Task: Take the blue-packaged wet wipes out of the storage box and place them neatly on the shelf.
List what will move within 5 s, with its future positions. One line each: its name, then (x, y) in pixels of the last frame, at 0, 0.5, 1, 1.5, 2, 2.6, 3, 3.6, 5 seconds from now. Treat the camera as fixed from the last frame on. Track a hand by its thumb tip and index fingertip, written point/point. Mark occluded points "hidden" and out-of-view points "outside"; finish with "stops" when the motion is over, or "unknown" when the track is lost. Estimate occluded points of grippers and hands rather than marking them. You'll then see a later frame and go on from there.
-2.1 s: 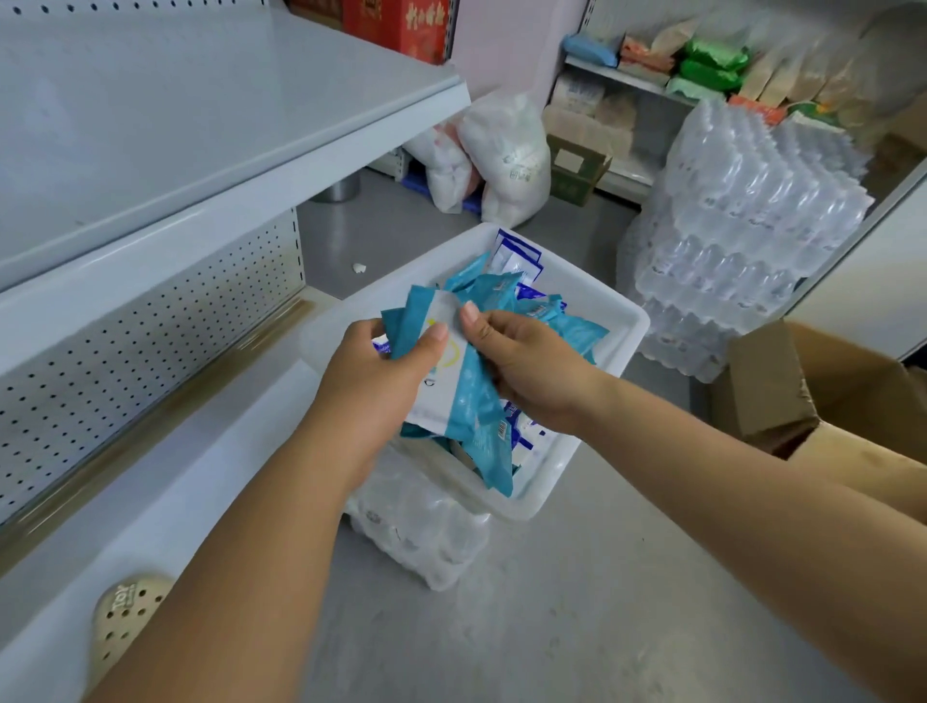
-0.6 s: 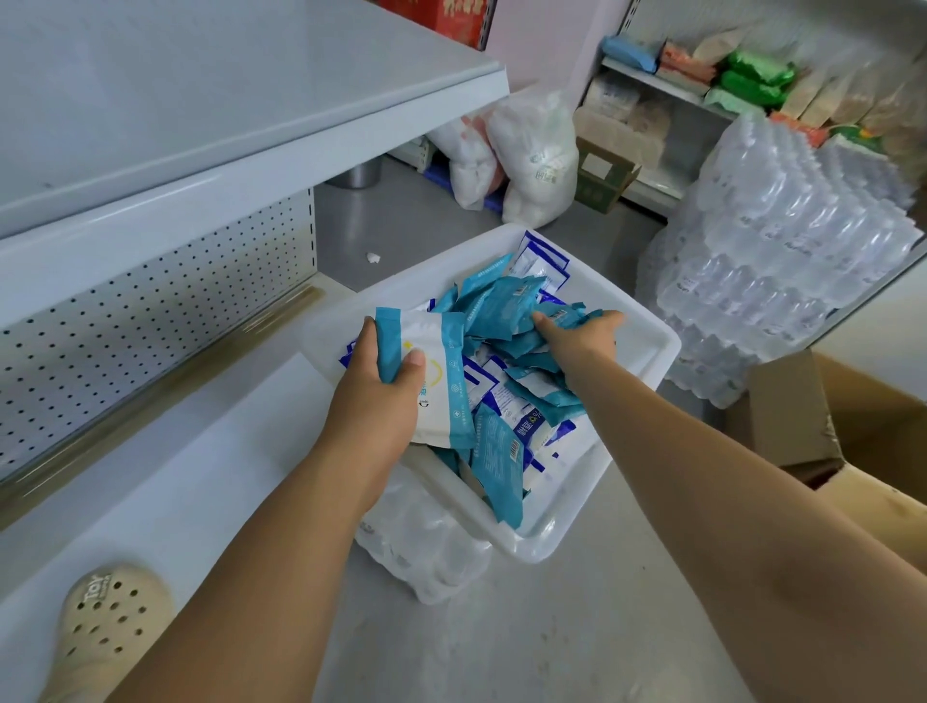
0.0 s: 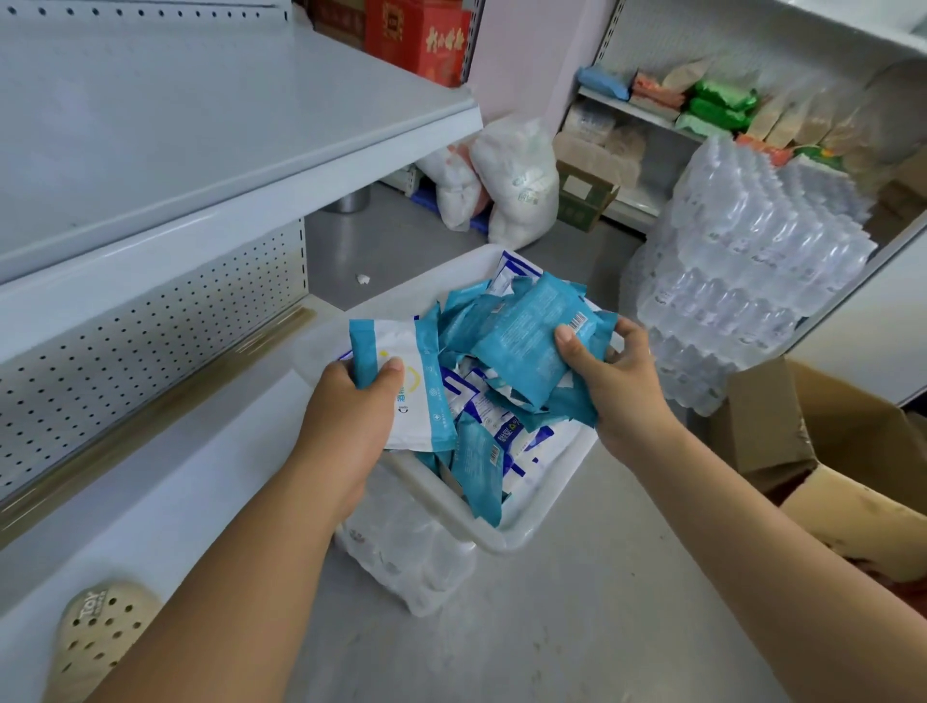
bunch of blue wet wipe packs: (403, 383) (363, 386) (86, 366) hidden hidden hidden hidden hidden hidden
handful of blue wet wipe packs: (543, 348) (400, 386) (95, 361) hidden hidden hidden hidden hidden hidden
left hand: (395, 361)/(380, 363) (382, 341)/(344, 348) outside/(64, 319) unknown
right hand: (563, 325)/(593, 318) (411, 329)/(410, 325) (215, 237)/(231, 235) unknown

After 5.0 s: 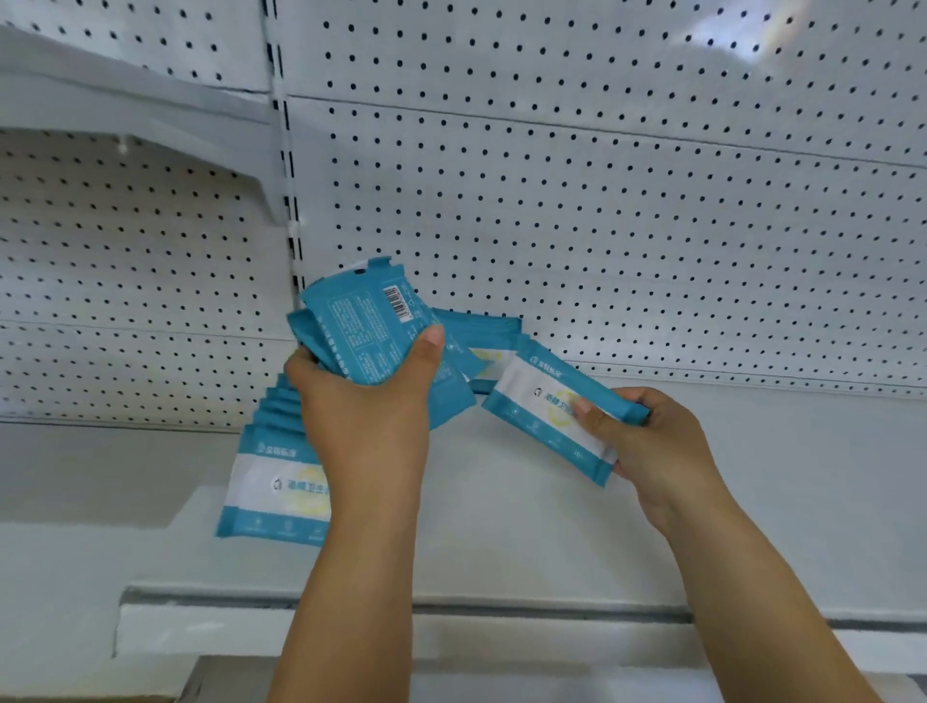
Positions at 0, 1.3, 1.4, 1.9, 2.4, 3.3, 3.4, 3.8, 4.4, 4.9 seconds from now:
bunch of blue wet wipe packs: (380, 336) (404, 331) (417, 336) (462, 371) (467, 366) (475, 394) (475, 393) (456, 377) (458, 345) (457, 337)
blue wet wipe pack: hidden (400, 338) (419, 341) (481, 369) (494, 368) (527, 340) (503, 344) (472, 371) (538, 365) (552, 412)
left hand: (435, 326)/(350, 330) (417, 295)/(383, 306) (438, 304)/(404, 312) (439, 318)/(445, 332) (475, 319)/(454, 329) (460, 326)/(495, 344) (471, 308)/(507, 340) (446, 336)/(487, 343) (505, 360)/(496, 355) (496, 360)/(492, 365)
right hand: (573, 404)/(593, 403) (514, 303)/(499, 336) (493, 317)/(488, 345) (526, 368)/(536, 362) (526, 358)/(543, 362) (555, 342)/(566, 329) (539, 359)/(539, 335) (531, 350)/(528, 333) (554, 354)/(557, 344) (584, 382)/(575, 375)

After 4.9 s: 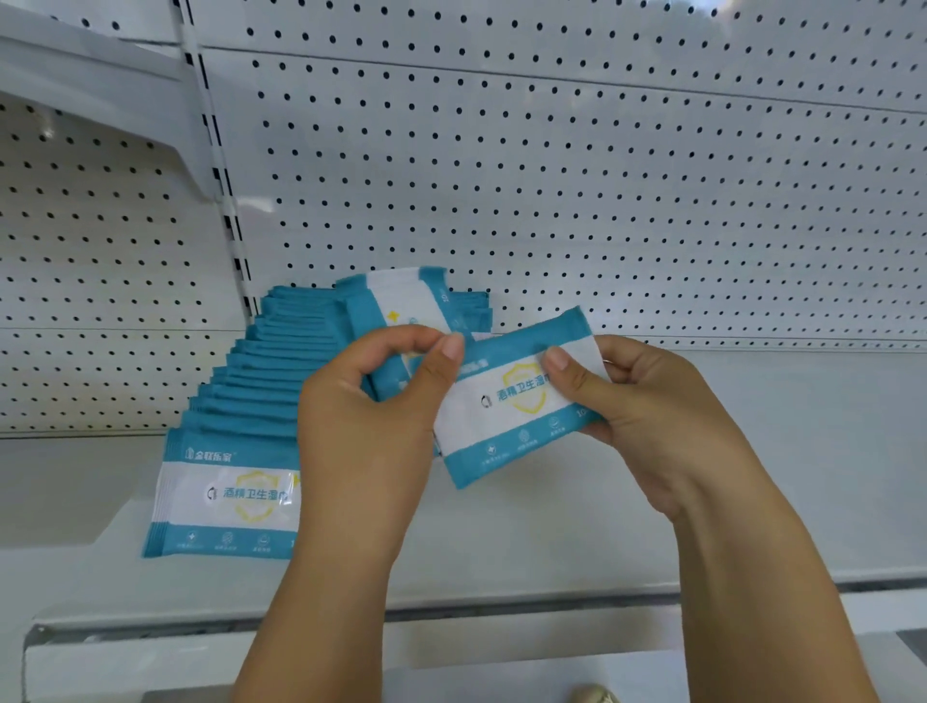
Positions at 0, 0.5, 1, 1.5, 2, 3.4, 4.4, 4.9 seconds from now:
bunch of blue wet wipe packs: (406, 316) (313, 315) (270, 317) (381, 351) (391, 357) (305, 350) (380, 357) (457, 403)
blue wet wipe pack: (519, 394) (483, 368) (439, 353) hidden hidden hidden hidden hidden
blue wet wipe pack: hidden (320, 316) (279, 318) (387, 349) (459, 338) (459, 366) (453, 355) hidden
blue wet wipe pack: hidden hidden hidden hidden hidden (256, 337) (326, 338) (478, 395)
left hand: (452, 339)/(447, 346) (327, 293)/(327, 296) (295, 297)/(295, 300) (395, 344)/(389, 329) (434, 330)/(386, 302) (313, 328)/(309, 314) (375, 316)/(339, 266) (449, 351)/(436, 305)
right hand: (552, 359)/(544, 351) (507, 354)/(509, 340) (449, 349)/(484, 326) (451, 285)/(427, 310) (477, 311)/(478, 313) (484, 358)/(499, 354) (512, 315)/(506, 342) (498, 368)/(492, 363)

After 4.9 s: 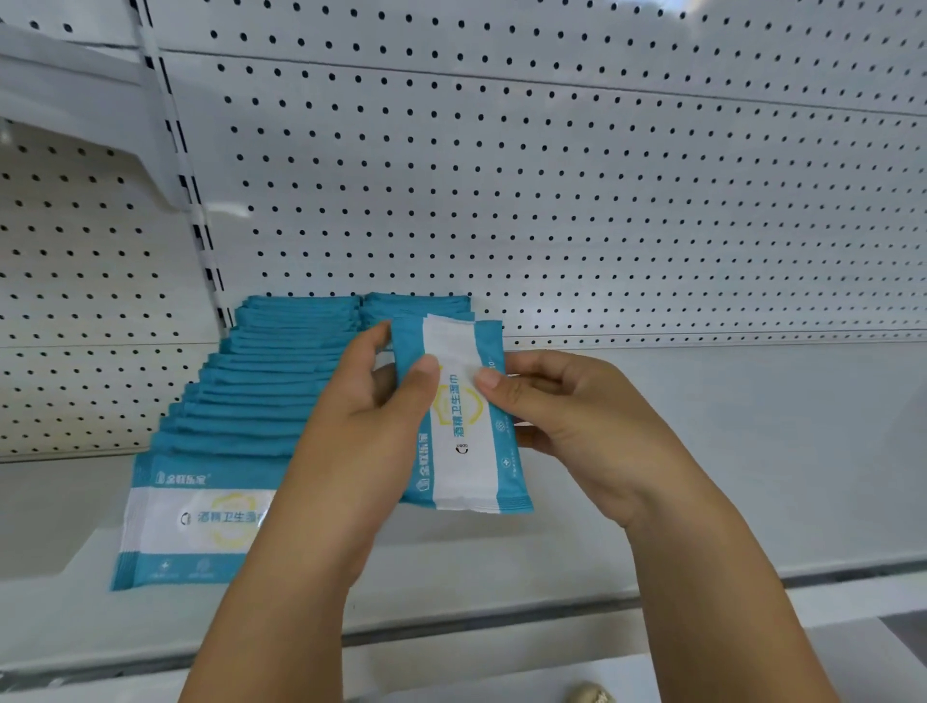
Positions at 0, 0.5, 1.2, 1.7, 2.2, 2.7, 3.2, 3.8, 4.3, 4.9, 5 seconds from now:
bunch of blue wet wipe packs: (442, 413) (433, 389) (450, 482) (294, 361) (255, 366) (287, 358) (473, 423) (473, 401) (435, 381) (415, 387) (418, 391)
blue wet wipe pack: (461, 415) (555, 363) (497, 398) (436, 371) (389, 363) (392, 376) (392, 376) (392, 376) hidden hidden hidden
left hand: (431, 361)/(416, 313) (411, 362)/(376, 285) (469, 409)/(469, 357) (304, 344)/(255, 303) (268, 343)/(217, 310) (305, 343)/(263, 300) (485, 415)/(442, 344) (402, 391)/(379, 348) (365, 394)/(326, 373) stops
right hand: (482, 376)/(476, 370) (575, 352)/(572, 349) (543, 370)/(539, 348) (482, 365)/(498, 353) (437, 355)/(461, 354) (471, 318)/(513, 334) (506, 341)/(493, 354) (486, 402)/(493, 373) (445, 379)/(488, 368) (420, 384)/(474, 371) (425, 381)/(480, 371)

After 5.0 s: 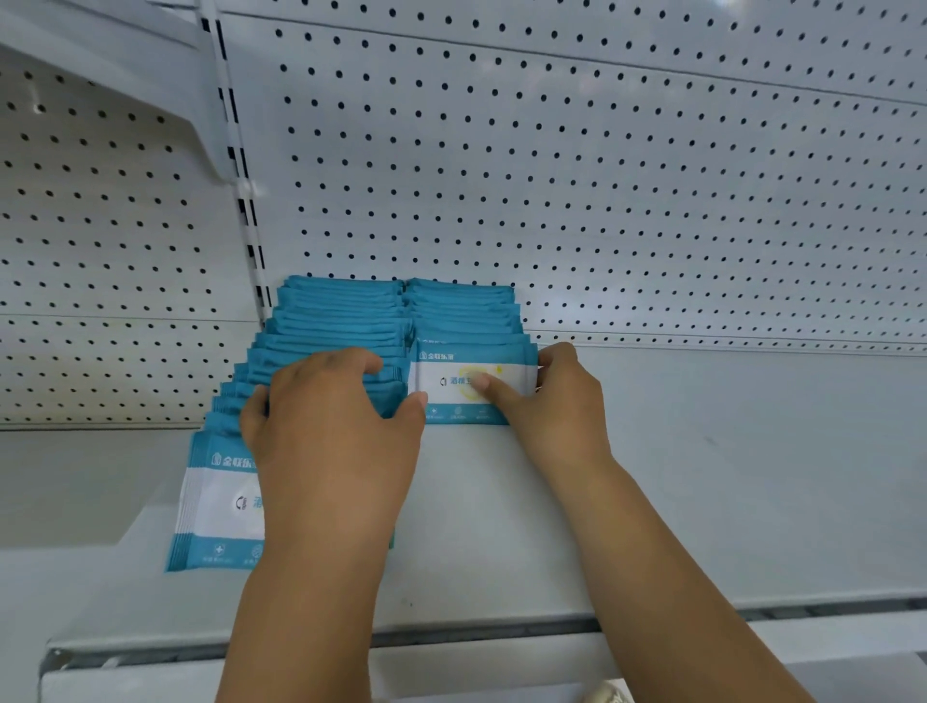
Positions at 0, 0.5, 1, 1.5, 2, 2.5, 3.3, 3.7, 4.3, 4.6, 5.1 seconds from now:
bunch of blue wet wipe packs: (472, 383) (451, 390) (451, 390) (451, 390) (451, 390) (451, 390) (451, 390) (451, 390) (451, 390) (451, 390) hidden
bundle of blue wet wipe packs: hidden hidden outside outside outside outside outside outside (870, 468) (648, 354) (456, 385)
blue wet wipe pack: hidden hidden hidden hidden hidden outside outside outside outside hidden (740, 393)
left hand: (418, 384)/(378, 361) (606, 423)/(562, 377) outside outside outside outside outside outside (907, 413)/(796, 381) (688, 315)/(622, 284) (480, 311)/(433, 299)
right hand: (474, 372)/(527, 365) (707, 436)/(725, 383) outside outside outside outside outside outside outside (724, 327)/(719, 315) (577, 323)/(571, 317)

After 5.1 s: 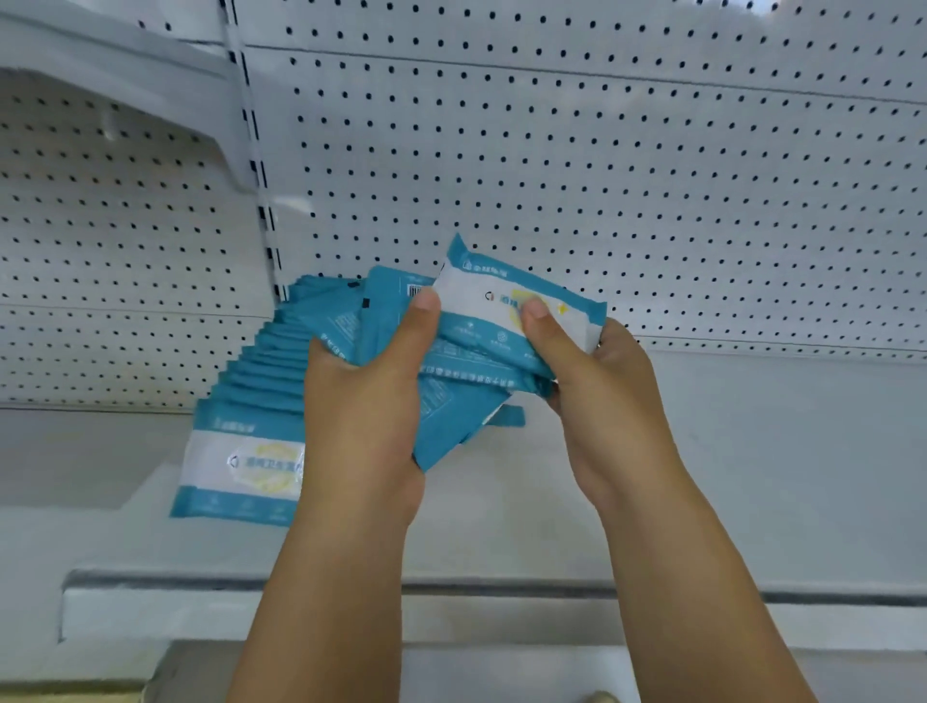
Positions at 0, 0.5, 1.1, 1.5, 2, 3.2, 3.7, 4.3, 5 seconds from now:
bundle of blue wet wipe packs: (420, 362) (289, 334) (311, 330) (321, 338) (346, 357) (425, 379) (418, 384) (408, 377) (317, 372)
blue wet wipe pack: (517, 312) (467, 401) (432, 384) (424, 399) stops
blue wet wipe pack: (442, 341) (324, 320) (343, 318) (354, 326) (409, 326) (523, 326) (504, 378) (503, 369) (509, 391)
left hand: (433, 293)/(401, 285) (296, 284)/(227, 301) (319, 283)/(259, 302) (324, 289)/(273, 306) (365, 285)/(330, 297) (458, 302)/(388, 311) (484, 330)/(413, 313) (458, 336)/(380, 308) (336, 303)/(257, 317)
right hand: (531, 308)/(534, 306) (517, 379)/(535, 371) (451, 389)/(514, 379) (503, 347)/(542, 355) (425, 387)/(462, 279) (588, 293)/(595, 326) (520, 331)/(509, 344) (537, 351)/(541, 345) (517, 376)/(526, 370)

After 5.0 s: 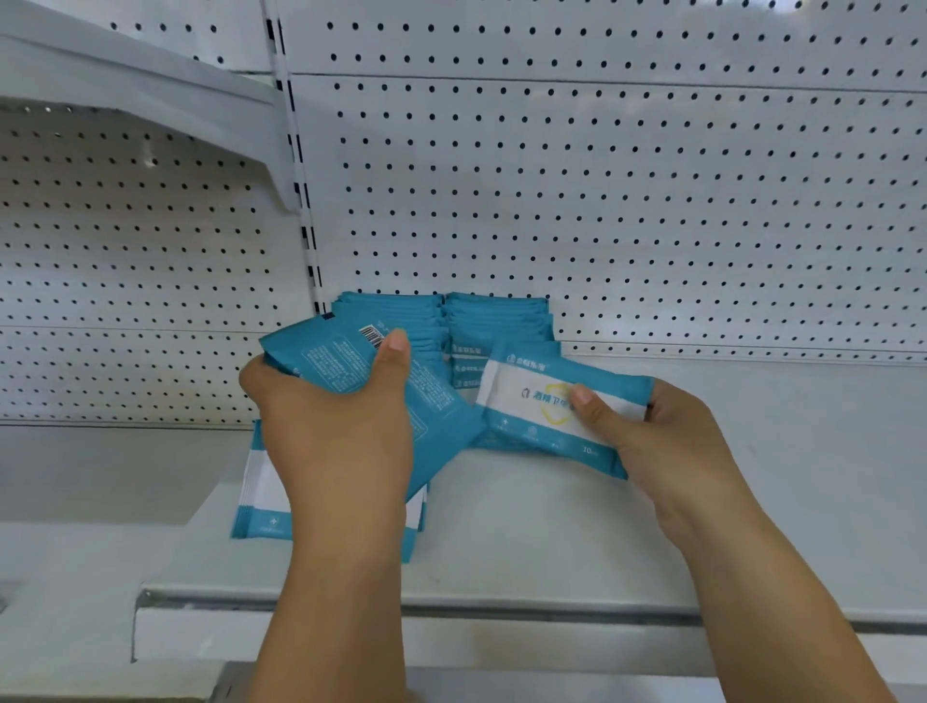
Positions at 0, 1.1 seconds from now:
blue wet wipe pack: (562, 406) (512, 438)
left hand: (395, 322)/(318, 338) (373, 313)/(331, 335)
right hand: (571, 391)/(579, 385) (547, 367)/(580, 356)

